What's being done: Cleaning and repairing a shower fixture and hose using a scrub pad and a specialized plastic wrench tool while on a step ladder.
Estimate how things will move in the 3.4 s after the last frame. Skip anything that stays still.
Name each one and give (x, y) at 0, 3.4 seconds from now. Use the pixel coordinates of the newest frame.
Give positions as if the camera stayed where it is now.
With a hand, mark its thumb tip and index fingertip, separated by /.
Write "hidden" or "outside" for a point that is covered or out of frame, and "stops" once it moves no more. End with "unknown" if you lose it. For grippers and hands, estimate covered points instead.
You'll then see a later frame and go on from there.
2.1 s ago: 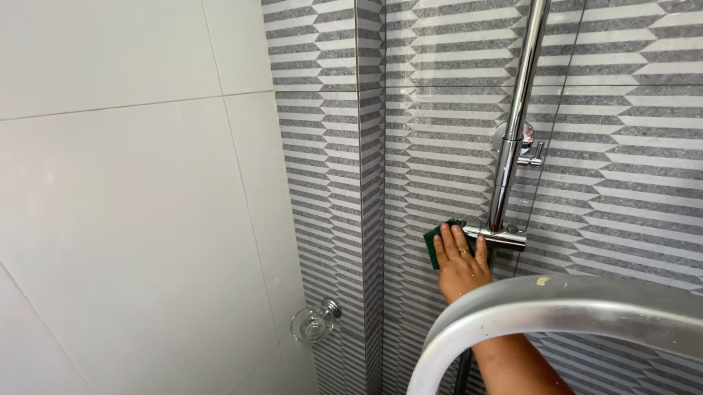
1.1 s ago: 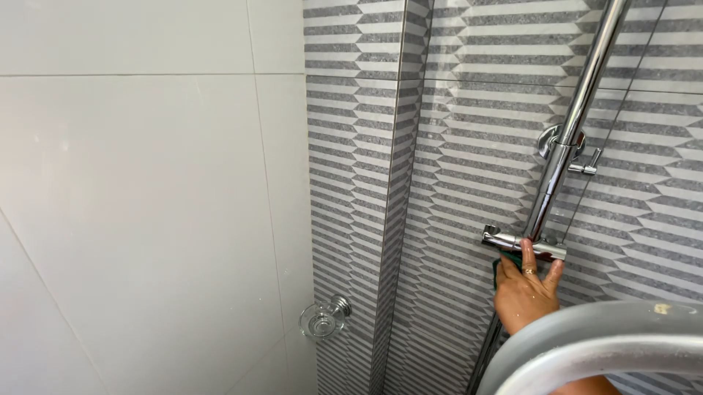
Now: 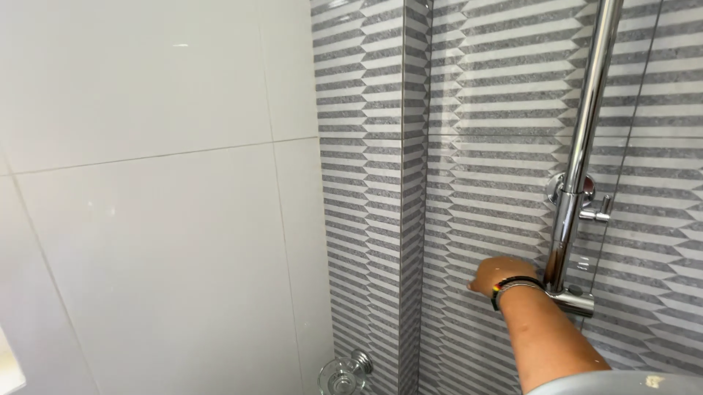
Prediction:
right hand: (469, 281)/(486, 279) outside

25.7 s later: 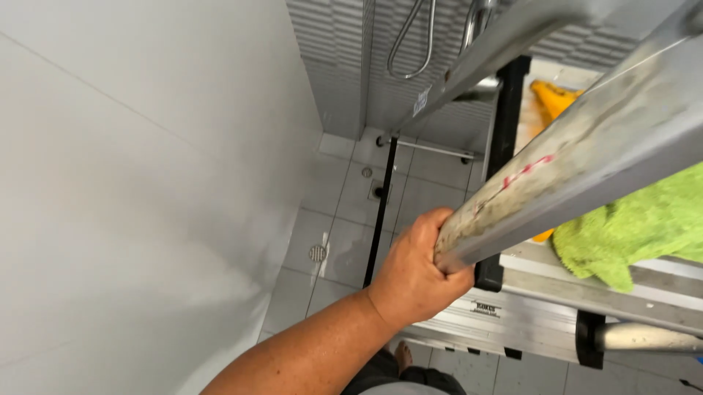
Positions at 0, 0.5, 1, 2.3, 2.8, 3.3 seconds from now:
lime green cloth: (637, 225) (637, 225) (637, 225) (637, 225) outside hidden
orange plastic wrench: (552, 108) (552, 108) (552, 108) (552, 108) (701, 58) hidden
left hand: (464, 265)/(452, 218) (466, 292)/(450, 234) (499, 230)/(455, 180) (685, 203)/(687, 120) outside/(687, 132) unknown

